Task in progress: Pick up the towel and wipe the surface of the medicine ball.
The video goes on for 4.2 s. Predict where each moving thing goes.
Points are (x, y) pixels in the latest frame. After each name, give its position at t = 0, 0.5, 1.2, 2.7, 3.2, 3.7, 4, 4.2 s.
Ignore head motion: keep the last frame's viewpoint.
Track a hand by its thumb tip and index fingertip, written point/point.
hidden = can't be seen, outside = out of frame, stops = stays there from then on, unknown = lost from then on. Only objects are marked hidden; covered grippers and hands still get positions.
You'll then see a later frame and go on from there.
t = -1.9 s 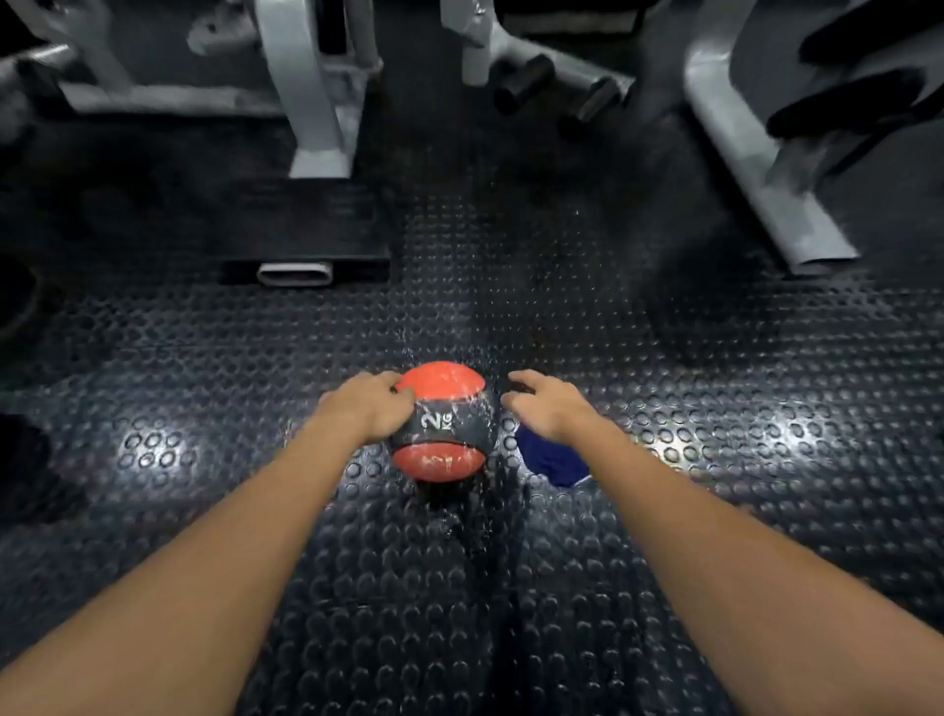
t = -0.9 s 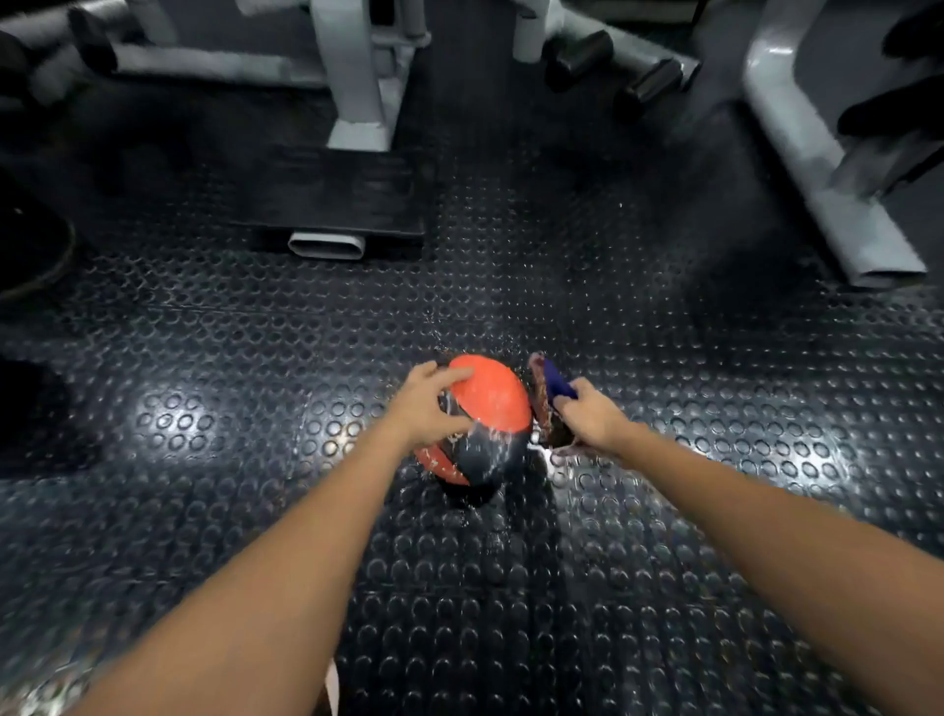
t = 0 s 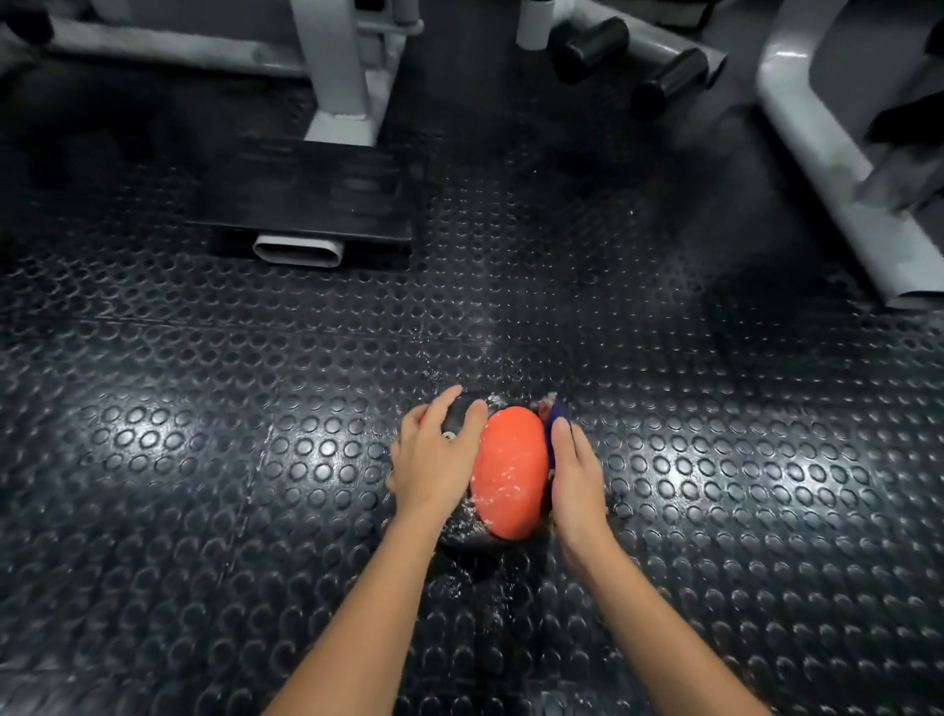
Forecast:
orange and black medicine ball: (479, 469) (483, 490) (482, 478) (486, 481) stops
dark blue towel: (555, 435) (574, 486) (563, 441) (534, 425) (547, 430) (547, 429) (563, 457) (578, 439)
left hand: (485, 399)/(466, 380) (510, 411)/(488, 388) (505, 404)/(469, 383) (473, 407)/(473, 387) (475, 405)/(478, 388) (479, 405)/(483, 388) (484, 406)/(470, 382) (473, 407)/(440, 401)
right hand: (560, 420)/(536, 422) (572, 443)/(543, 474) (574, 429)/(550, 423) (536, 410)/(512, 419) (551, 410)/(525, 428) (557, 417)/(529, 430) (561, 435)/(534, 441) (582, 412)/(554, 410)

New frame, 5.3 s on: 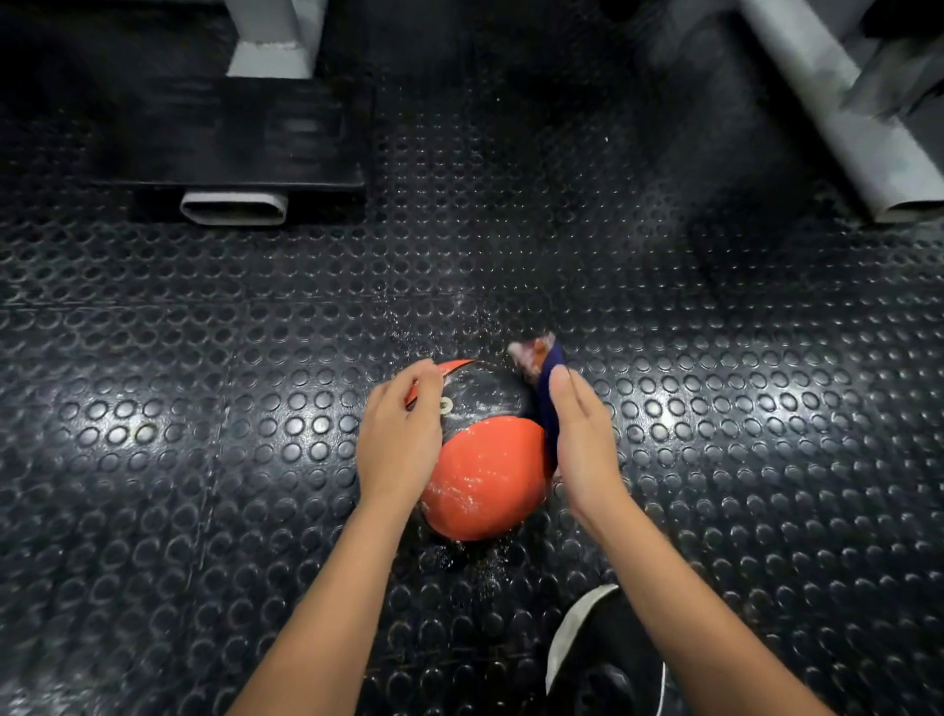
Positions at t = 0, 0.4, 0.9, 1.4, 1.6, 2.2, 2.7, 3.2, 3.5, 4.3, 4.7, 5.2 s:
dark blue towel: (546, 387) (544, 392) (545, 386) (545, 402) (556, 401) (558, 392) (556, 398) (553, 394) (517, 392) (553, 407) (547, 382) (528, 405)
left hand: (428, 366)/(440, 356) (431, 367)/(441, 350) (436, 362)/(444, 348) (428, 365)/(394, 379) (431, 354)/(417, 354) (411, 378)/(413, 366) (418, 371)/(430, 362) (423, 360)/(431, 355) stops
right hand: (554, 371)/(522, 372) (546, 376)/(511, 383) (549, 372)/(514, 373) (544, 393)/(510, 406) (562, 391)/(558, 383) (556, 387)/(524, 390) (550, 389)/(517, 397) (550, 388)/(517, 402) (523, 389)/(511, 362) (546, 387)/(514, 400) (550, 371)/(521, 385) (538, 385)/(515, 395)

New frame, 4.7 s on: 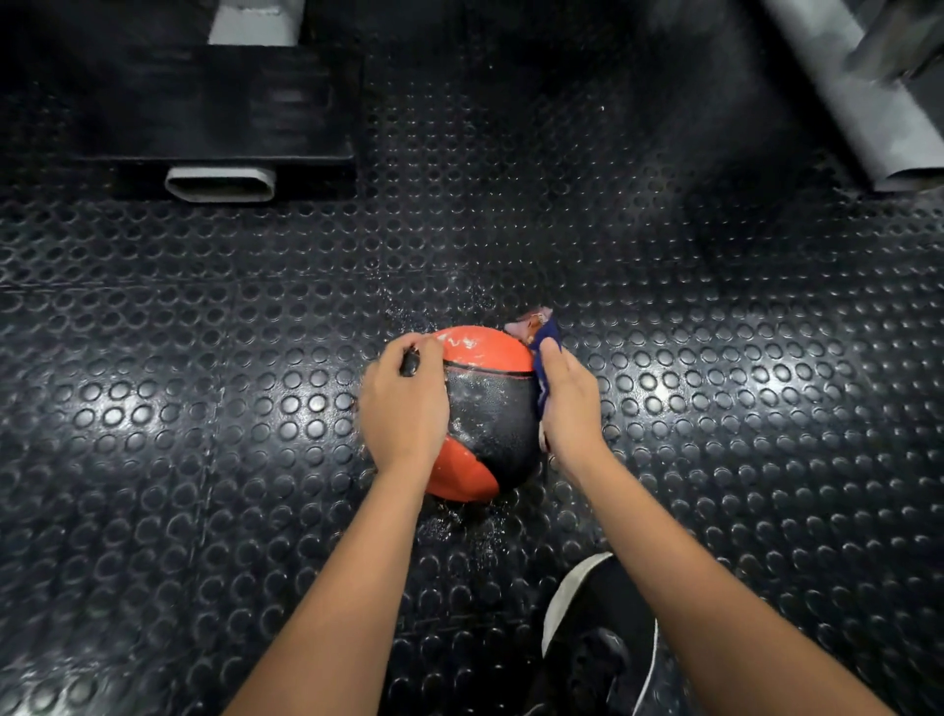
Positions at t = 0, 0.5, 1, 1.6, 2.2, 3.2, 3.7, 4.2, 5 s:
orange and black medicine ball: (463, 413) (460, 416) (462, 416) (454, 420) (447, 423) (461, 424) (454, 425) (452, 425) (460, 424)
dark blue towel: (541, 356) (522, 378) (548, 386) (530, 370) (515, 377) (553, 404) (545, 395) (523, 380) (542, 387)
left hand: (423, 338)/(430, 332) (419, 339)/(430, 333) (420, 339)/(433, 333) (409, 343)/(422, 334) (400, 343)/(416, 336) (432, 335)/(443, 329) (422, 336)/(433, 330) (423, 336)/(437, 334) (434, 339)/(450, 341)
right hand: (544, 345)/(516, 359) (532, 358)/(509, 368) (550, 363)/(524, 385) (536, 350)/(519, 380) (522, 353)/(506, 379) (547, 379)/(515, 390) (575, 372)/(528, 383) (536, 380)/(520, 356) (543, 376)/(505, 386)

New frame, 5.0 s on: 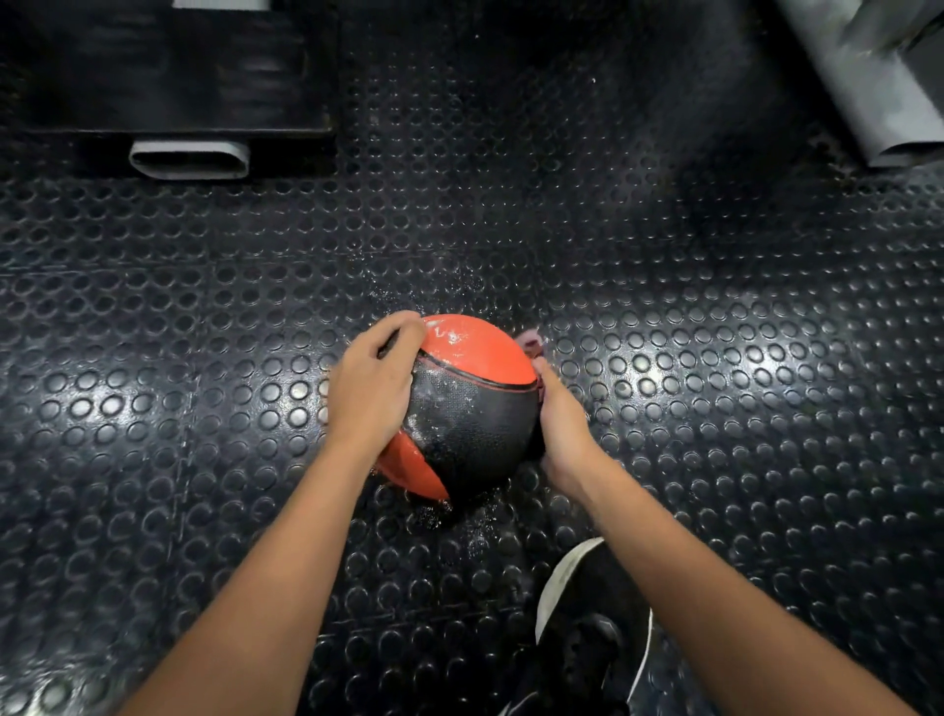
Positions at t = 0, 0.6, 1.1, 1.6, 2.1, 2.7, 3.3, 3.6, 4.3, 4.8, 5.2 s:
orange and black medicine ball: (448, 409) (448, 409) (440, 414) (433, 422) (447, 430) (447, 427) (445, 398) (457, 396) (442, 399) (434, 401) (452, 399)
dark blue towel: (534, 369) (533, 380) (523, 369) (511, 368) (538, 417) (528, 373) (518, 374) (543, 382) (497, 362) (498, 358) (530, 364)
left hand: (419, 319)/(436, 321) (414, 317)/(427, 311) (408, 331)/(418, 318) (394, 344)/(407, 329) (309, 385)/(344, 399) (311, 420)/(376, 390) (344, 347)/(382, 345) (364, 352)/(399, 371) (358, 345)/(389, 364) (357, 340)/(390, 351) (369, 338)/(398, 357)
right hand: (534, 357)/(495, 369) (528, 349)/(491, 363) (528, 357)/(497, 372) (518, 353)/(489, 371) (538, 393)/(496, 398) (524, 341)/(493, 347) (528, 355)/(505, 325) (545, 351)/(505, 361) (508, 331)/(482, 323) (508, 326)/(476, 338) (534, 337)/(500, 361)

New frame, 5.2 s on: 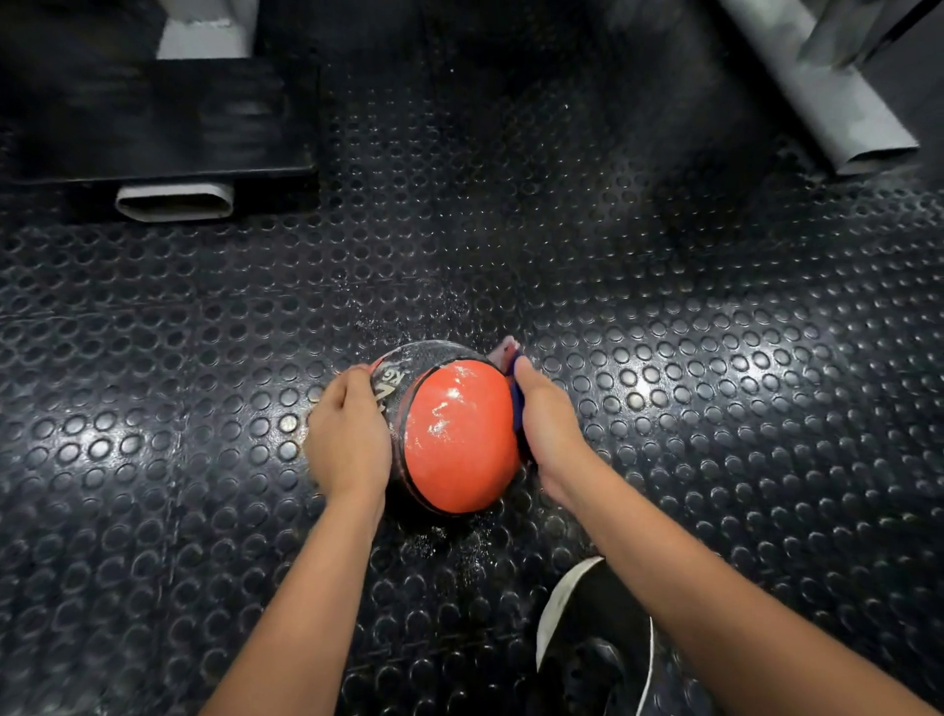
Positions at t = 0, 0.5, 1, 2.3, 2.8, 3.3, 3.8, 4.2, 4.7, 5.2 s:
orange and black medicine ball: (438, 427) (433, 431) (440, 439) (436, 437) (421, 439) (430, 450) (437, 447) (422, 428) (417, 434) (424, 430)
dark blue towel: (515, 387) (515, 393) (518, 395) (494, 383) (481, 391) (492, 385) (522, 403) (517, 413) (505, 403) (505, 378)
left hand: (353, 370)/(383, 387) (346, 375)/(380, 372) (353, 380)/(376, 365) (363, 367)/(386, 360) (339, 376)/(363, 370) (360, 374)/(383, 360) (331, 444)/(368, 447) (327, 382)/(372, 396) (328, 363)/(354, 379) (346, 358)/(366, 369)
right hand: (517, 359)/(485, 385) (512, 369)/(485, 399) (512, 361)/(482, 385) (498, 356)/(486, 383) (490, 365)/(469, 377) (496, 363)/(484, 401) (518, 374)/(481, 391) (523, 393)/(513, 372) (502, 378)/(462, 398) (504, 359)/(472, 379)

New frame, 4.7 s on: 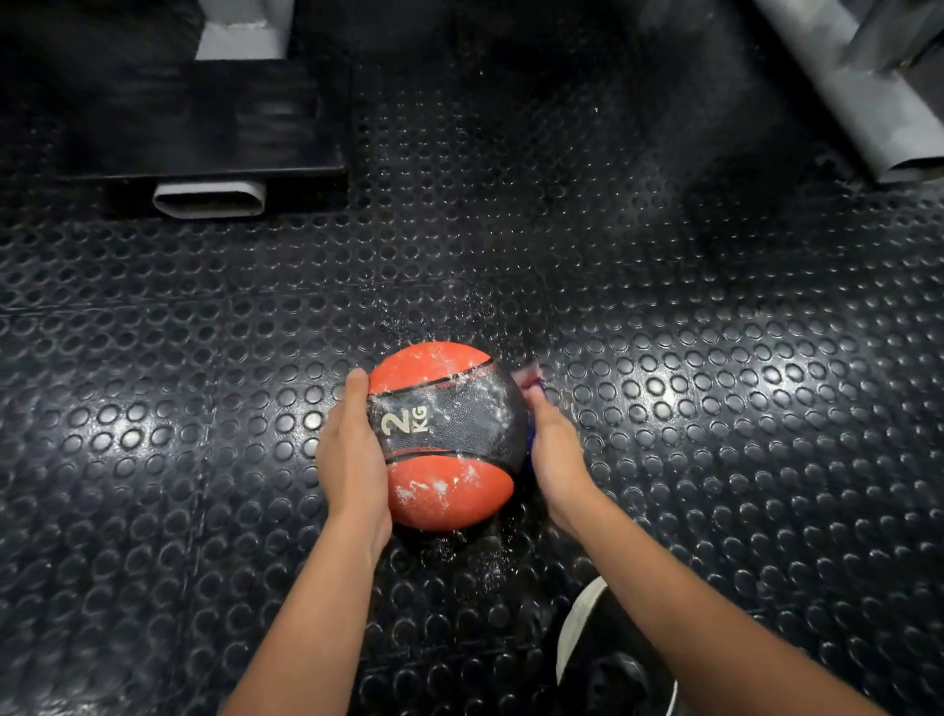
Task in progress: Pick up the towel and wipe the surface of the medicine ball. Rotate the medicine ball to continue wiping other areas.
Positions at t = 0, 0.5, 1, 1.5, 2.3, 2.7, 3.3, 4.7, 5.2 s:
orange and black medicine ball: (443, 435) (451, 433) (460, 432) (448, 431) (440, 433) (435, 432) (413, 381) (383, 352) (389, 351)
dark blue towel: (531, 407) (532, 383) (541, 396) (531, 395) (520, 379) (502, 376) (463, 306) (439, 278) (470, 319)
left hand: (359, 361)/(380, 379) (376, 357)/(395, 368) (400, 347)/(415, 358) (385, 344)/(400, 364) (379, 348)/(400, 369) (374, 357)/(399, 384) (345, 290)/(373, 341) (321, 278)/(346, 315) (324, 263)/(344, 299)
right hand: (529, 382)/(487, 401) (532, 363)/(499, 382) (535, 362)/(500, 388) (513, 345)/(494, 385) (513, 353)/(485, 376) (502, 353)/(479, 373) (461, 273)/(446, 288) (440, 267)/(414, 290) (467, 289)/(442, 319)

